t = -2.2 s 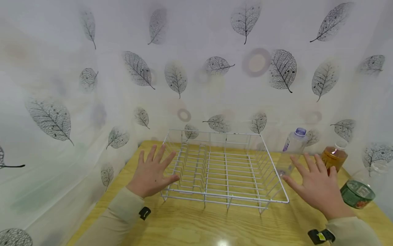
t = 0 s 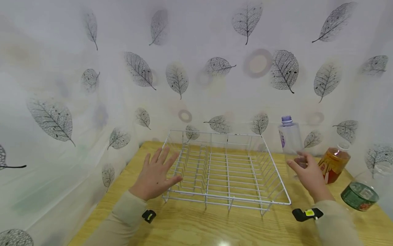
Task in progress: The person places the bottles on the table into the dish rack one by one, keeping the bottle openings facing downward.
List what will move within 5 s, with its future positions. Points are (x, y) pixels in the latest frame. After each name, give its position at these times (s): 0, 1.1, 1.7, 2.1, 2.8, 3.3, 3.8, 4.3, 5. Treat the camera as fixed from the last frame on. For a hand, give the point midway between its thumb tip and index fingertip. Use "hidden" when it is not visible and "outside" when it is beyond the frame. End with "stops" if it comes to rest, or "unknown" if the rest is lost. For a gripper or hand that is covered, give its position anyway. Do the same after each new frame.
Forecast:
clear bottle with purple label: (292, 145) (229, 167) (224, 169) (226, 164) (231, 154) (238, 160) (242, 160) (245, 159) (250, 155)
left hand: (180, 165) (215, 170) (213, 169) (211, 167) (213, 163) (223, 171) (207, 164) (172, 161) (155, 160)
right hand: (293, 156) (235, 169) (230, 170) (239, 155) (254, 142) (246, 149) (251, 148) (252, 146) (259, 143)

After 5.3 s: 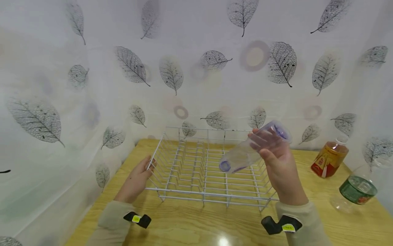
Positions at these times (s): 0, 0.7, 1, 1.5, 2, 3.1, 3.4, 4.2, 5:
clear bottle with purple label: (253, 148) (229, 128) (221, 124) (220, 130) (220, 128) stops
right hand: (260, 138) (229, 117) (221, 113) (221, 117) (220, 116) (230, 113) (237, 112) (261, 118) (328, 153)

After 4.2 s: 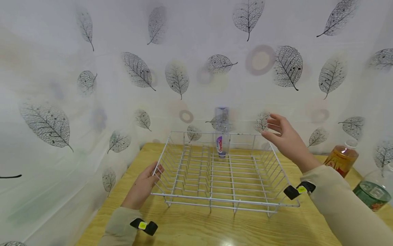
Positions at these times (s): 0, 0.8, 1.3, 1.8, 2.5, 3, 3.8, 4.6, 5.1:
clear bottle with green label: (372, 195) (372, 195) (372, 195) (372, 195) (374, 193) (374, 191) (327, 163) (261, 156) (240, 161)
right hand: (268, 122) (338, 157) unknown

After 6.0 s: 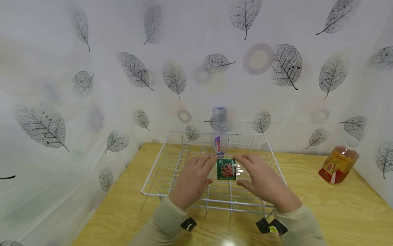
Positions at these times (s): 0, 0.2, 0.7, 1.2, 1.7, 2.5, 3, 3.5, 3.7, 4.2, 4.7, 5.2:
clear bottle with green label: (226, 169) (226, 170) (226, 162) (232, 163) (236, 167) (241, 165) (241, 166) (244, 164) (246, 162) (248, 149) (242, 139) (238, 134)
left hand: (215, 169) (215, 170) (216, 166) (225, 168) (230, 173) (198, 161) (172, 160) (155, 164) stops
right hand: (235, 170) (234, 168) (254, 146) (250, 147) (244, 152) (246, 150) (245, 150) (247, 149) (252, 146) (254, 132) (245, 122) (240, 119)

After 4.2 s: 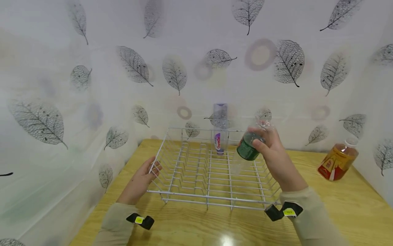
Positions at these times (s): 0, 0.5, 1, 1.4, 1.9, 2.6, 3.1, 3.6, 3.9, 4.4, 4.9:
clear bottle with green label: (251, 146) (244, 136) (240, 131) (239, 130) stops
right hand: (256, 130) (247, 119) (241, 116) (241, 115) (240, 118) (243, 120) (255, 117) (285, 122) (312, 130) (360, 149) (351, 167)

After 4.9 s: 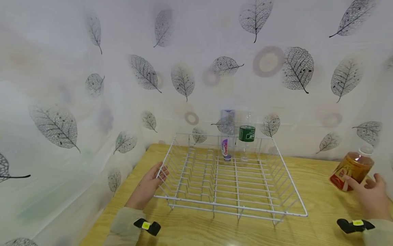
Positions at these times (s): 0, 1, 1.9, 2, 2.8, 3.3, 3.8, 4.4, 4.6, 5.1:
bottle with red and gold label: (352, 170) (348, 170) (331, 158) (324, 156) (271, 164) (243, 175) (235, 179) (234, 176) (236, 175) (237, 169)
left hand: (162, 169) (162, 169) (162, 167) (162, 165) (197, 160) (223, 171) (230, 179) (230, 176) (231, 176) (227, 170)
right hand: (366, 176) (346, 174) (332, 160) (327, 157) (276, 162) (248, 174) (241, 179) (240, 176) (241, 173) (254, 159)

